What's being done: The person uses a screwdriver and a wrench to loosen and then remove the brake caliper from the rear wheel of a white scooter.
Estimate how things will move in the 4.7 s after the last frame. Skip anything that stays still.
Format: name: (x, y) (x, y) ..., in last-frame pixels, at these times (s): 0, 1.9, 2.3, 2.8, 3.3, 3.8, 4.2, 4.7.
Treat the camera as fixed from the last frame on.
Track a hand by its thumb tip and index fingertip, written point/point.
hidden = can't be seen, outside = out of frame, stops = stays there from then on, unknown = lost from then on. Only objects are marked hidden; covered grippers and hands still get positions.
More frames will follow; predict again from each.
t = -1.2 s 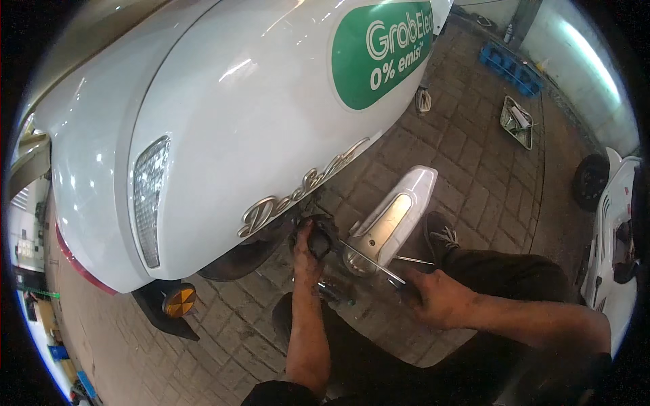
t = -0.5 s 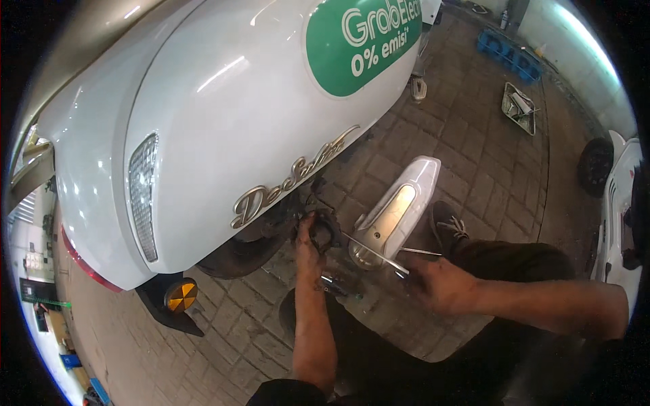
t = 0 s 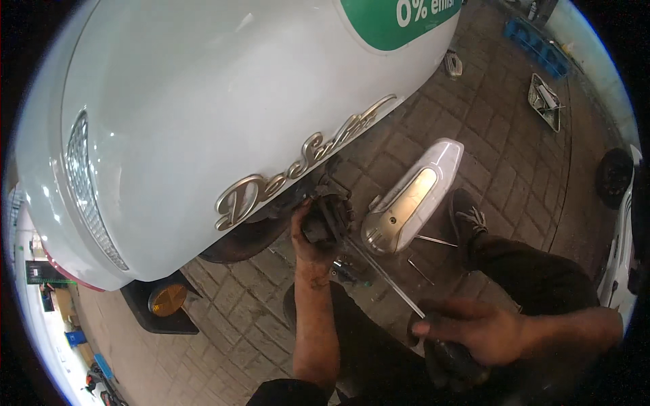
black brake caliper: (325, 220) (326, 224) (320, 227) (321, 222) (334, 221) (333, 217) (364, 208) (350, 221)
long screwdriver with black and yellow handle: (408, 302) (409, 295) (337, 276) (318, 226) (310, 236) (348, 217) (405, 205) (381, 211)
left hand: (298, 204)/(325, 191) (281, 224)/(303, 206) (294, 228)/(306, 212) (316, 219)/(315, 209) (320, 219)/(320, 208) (322, 221)/(324, 208) (333, 207)/(355, 194) (313, 215)/(350, 197)
right hand: (424, 333)/(419, 312) (439, 320)/(431, 281) (359, 276)/(337, 227) (346, 239)/(329, 196) (334, 258)/(324, 213) (332, 236)/(336, 197) (382, 225)/(386, 195) (363, 239)/(369, 216)

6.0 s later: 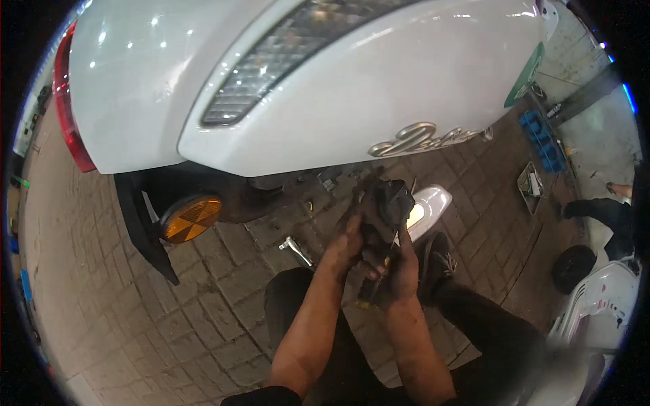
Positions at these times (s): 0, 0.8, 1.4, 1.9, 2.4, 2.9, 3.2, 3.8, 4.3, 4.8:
black brake caliper: (387, 206) (393, 198) (386, 201) (390, 201) (388, 202) (378, 205) (375, 205) (374, 205) (371, 206) (377, 206)
long screwdriver with black and yellow handle: (394, 244) (420, 281) (430, 279) (435, 279) (424, 278) (418, 281) (417, 279) (413, 279) (410, 282) (419, 273)
left hand: (365, 205)/(370, 200) (386, 197)/(381, 190) (384, 211)/(375, 192) (381, 207)/(376, 198) (372, 193)/(382, 184) (374, 204)/(368, 195) (379, 204)/(370, 199) (372, 202)/(364, 196) (374, 202)/(363, 196) (367, 194)/(367, 199)
right hand: (405, 226)/(383, 230) (412, 323)/(409, 316) (431, 326)/(432, 307) (442, 321)/(439, 307) (433, 323)/(435, 310) (424, 318)/(426, 314) (418, 320)/(423, 302) (413, 324)/(423, 305) (409, 319)/(419, 303) (425, 318)/(441, 283)

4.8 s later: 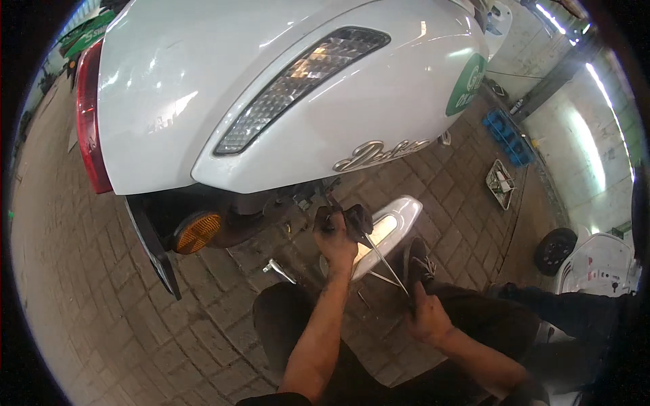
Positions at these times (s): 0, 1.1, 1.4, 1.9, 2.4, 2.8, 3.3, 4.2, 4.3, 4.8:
black brake caliper: (346, 220) (343, 223) (346, 224) (325, 232) (305, 231) (297, 242) (313, 254) (317, 246) (322, 237) (318, 242)
long screwdriver with black and yellow handle: (397, 278) (388, 300) (382, 312) (382, 337) (356, 321) stops
left hand: (336, 210)/(337, 214) (326, 211)/(331, 209) (325, 214)/(338, 208) (302, 214)/(328, 209) (282, 217)/(304, 212) (278, 227)/(302, 220) (280, 238)/(303, 227) (326, 231)/(315, 223) (313, 225)/(320, 220) (301, 233)/(316, 220)
right hand: (408, 317)/(418, 283) (392, 330)/(385, 333) (389, 347)/(376, 355) (397, 356)/(402, 328) (481, 311)/(485, 286) (392, 286)/(392, 279) (361, 311)/(361, 310) (351, 310)/(343, 299) (350, 306)/(341, 293) (379, 293)/(376, 285)

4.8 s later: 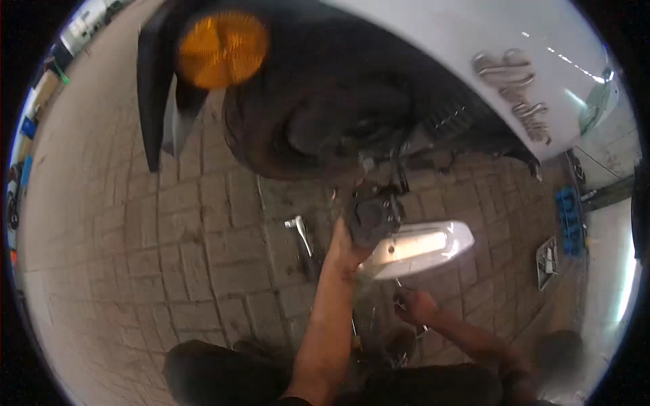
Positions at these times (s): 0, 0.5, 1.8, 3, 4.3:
black brake caliper: (374, 215) (380, 212) (397, 211) (393, 216) (388, 195)
L-shaped hex key wrench: (373, 317) (370, 314) (453, 236) (445, 248) (424, 220)
left hand: (361, 195)/(383, 191) (358, 189)/(385, 185) (395, 206)/(387, 184) (373, 182)/(401, 184) (372, 162)/(401, 162)
right hand: (397, 309)/(398, 299) (365, 325)/(380, 316) (441, 234)/(448, 228) (430, 240)/(434, 228) (440, 214)/(427, 186)

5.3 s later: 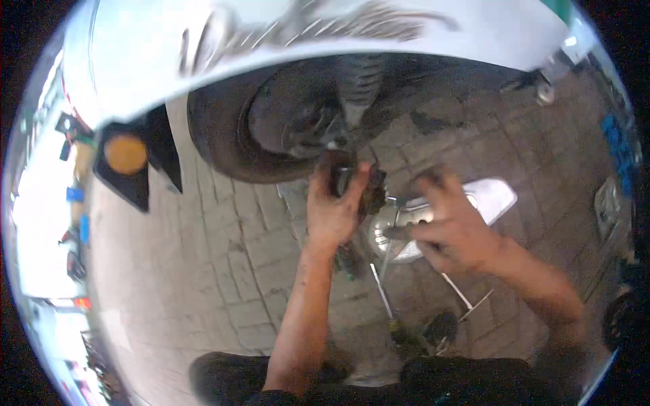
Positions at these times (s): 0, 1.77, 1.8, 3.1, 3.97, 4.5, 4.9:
black brake caliper: (362, 188) (357, 178) (358, 178) (346, 181) (354, 175) stops
L-shaped hex key wrench: (391, 235) (407, 185) (407, 184) (395, 175) (400, 170) (400, 192) (393, 192)
left hand: (361, 174)/(339, 158) (363, 179)/(339, 147) (359, 171)/(343, 147) (352, 165)/(339, 140) (373, 161)/(344, 139) (369, 162)/(341, 149) (366, 163)/(339, 147)
right hand: (424, 238)/(414, 222) (401, 180)/(393, 169) (401, 180)/(395, 172) (416, 175)/(412, 169) (404, 214)/(403, 188) (407, 241)/(398, 206) (414, 231)/(406, 202)

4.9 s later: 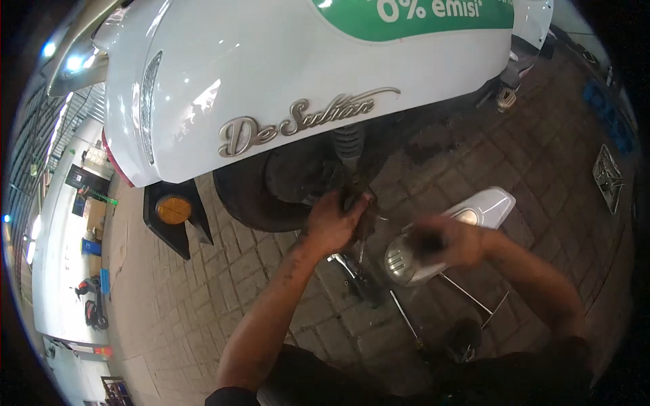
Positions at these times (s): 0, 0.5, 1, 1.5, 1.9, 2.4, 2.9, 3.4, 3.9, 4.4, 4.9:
black brake caliper: (357, 213) (357, 214) (362, 212) (355, 214) (358, 213) (356, 212) (353, 217) (358, 218) (362, 217) (366, 220) (373, 220)
L-shaped hex key wrench: (390, 223) (391, 218) (399, 232) (393, 178) (386, 254) (384, 260) (483, 286) (455, 248) (404, 226) (405, 257) (402, 261)
left hand: (364, 203)/(341, 193) (366, 202)/(347, 195) (374, 203)/(351, 185) (363, 212)/(344, 192) (363, 202)/(344, 181) (366, 206)/(345, 183) (355, 202)/(339, 192) (336, 210)/(349, 185) (345, 221)/(357, 189) (353, 221)/(359, 190) (363, 215)/(361, 192)
right hand: (412, 251)/(403, 229) (417, 262)/(403, 228) (419, 277)/(414, 247) (410, 240)/(401, 218) (398, 213)/(402, 204) (381, 225)/(378, 216) (459, 283)/(465, 279) (446, 252)/(445, 251) (396, 221)/(394, 224) (398, 218)/(392, 229) (399, 222)/(398, 228)

